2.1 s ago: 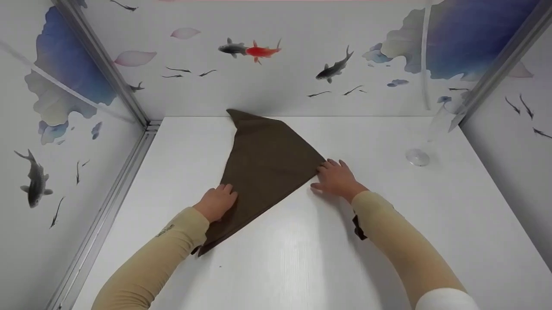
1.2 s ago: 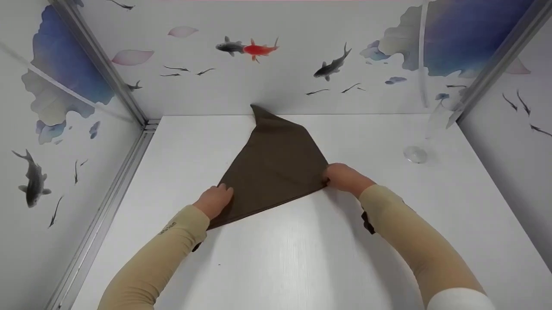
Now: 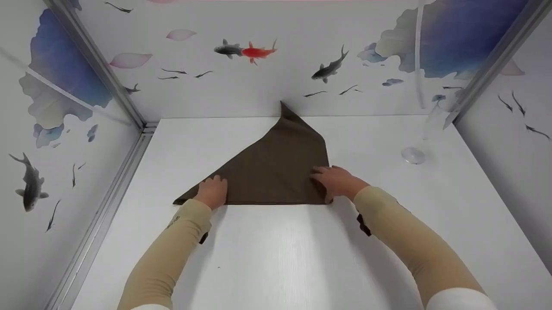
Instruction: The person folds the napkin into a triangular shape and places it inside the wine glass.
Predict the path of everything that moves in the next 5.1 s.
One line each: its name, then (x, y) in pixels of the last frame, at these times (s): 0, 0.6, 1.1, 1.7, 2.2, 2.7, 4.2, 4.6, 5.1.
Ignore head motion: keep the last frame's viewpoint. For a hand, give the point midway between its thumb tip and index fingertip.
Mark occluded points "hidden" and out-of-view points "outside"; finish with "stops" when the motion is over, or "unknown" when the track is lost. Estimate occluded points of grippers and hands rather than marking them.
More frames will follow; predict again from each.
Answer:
dark brown cloth napkin: (277, 169) (278, 168) (280, 166) (282, 165) (283, 166) (286, 167) (294, 168) stops
left hand: (228, 188) (240, 182) (250, 179) (258, 179) (257, 177) (257, 177) (288, 186) (287, 188) unknown

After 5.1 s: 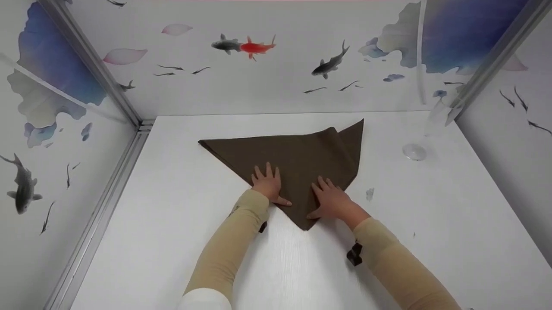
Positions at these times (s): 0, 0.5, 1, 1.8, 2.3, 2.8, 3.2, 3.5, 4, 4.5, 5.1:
dark brown cloth napkin: (296, 168) (297, 170) (299, 173) (299, 172) (299, 172) (304, 174) stops

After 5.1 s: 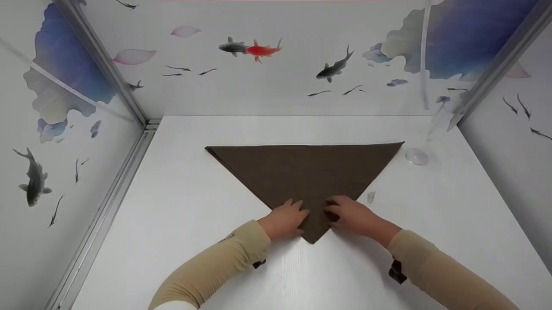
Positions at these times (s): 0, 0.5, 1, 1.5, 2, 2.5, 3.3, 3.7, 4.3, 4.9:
left hand: (309, 222) (309, 231) (307, 232) (308, 232) (307, 235) (308, 230) stops
right hand: (332, 219) (322, 237) (315, 238) (310, 237) (310, 236) (312, 229) stops

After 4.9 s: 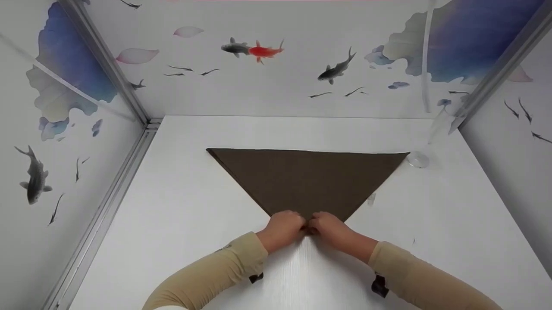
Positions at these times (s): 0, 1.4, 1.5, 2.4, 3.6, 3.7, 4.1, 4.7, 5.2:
left hand: (308, 230) (305, 227) (304, 227) (305, 224) (300, 226) (301, 225) (299, 224) (296, 226) (298, 221)
right hand: (310, 230) (315, 231) (315, 230) (318, 226) (321, 225) (320, 229) (321, 226) (324, 227) (325, 223)

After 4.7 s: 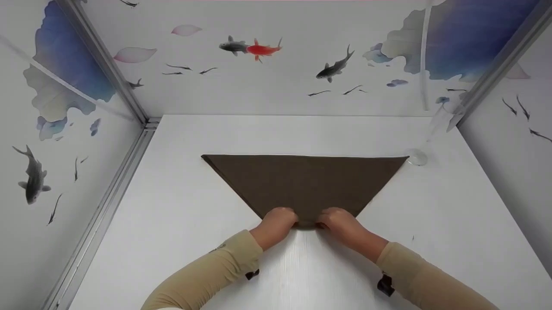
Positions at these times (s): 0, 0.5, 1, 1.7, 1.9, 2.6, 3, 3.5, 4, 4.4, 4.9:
left hand: (295, 224) (297, 219) (295, 222) (291, 222) (291, 222) (291, 215) (288, 213) (284, 218) (281, 219) (282, 212) (282, 209)
right hand: (323, 225) (324, 221) (324, 220) (326, 222) (328, 222) (329, 218) (330, 215) (331, 219) (332, 222) (332, 219) (331, 214)

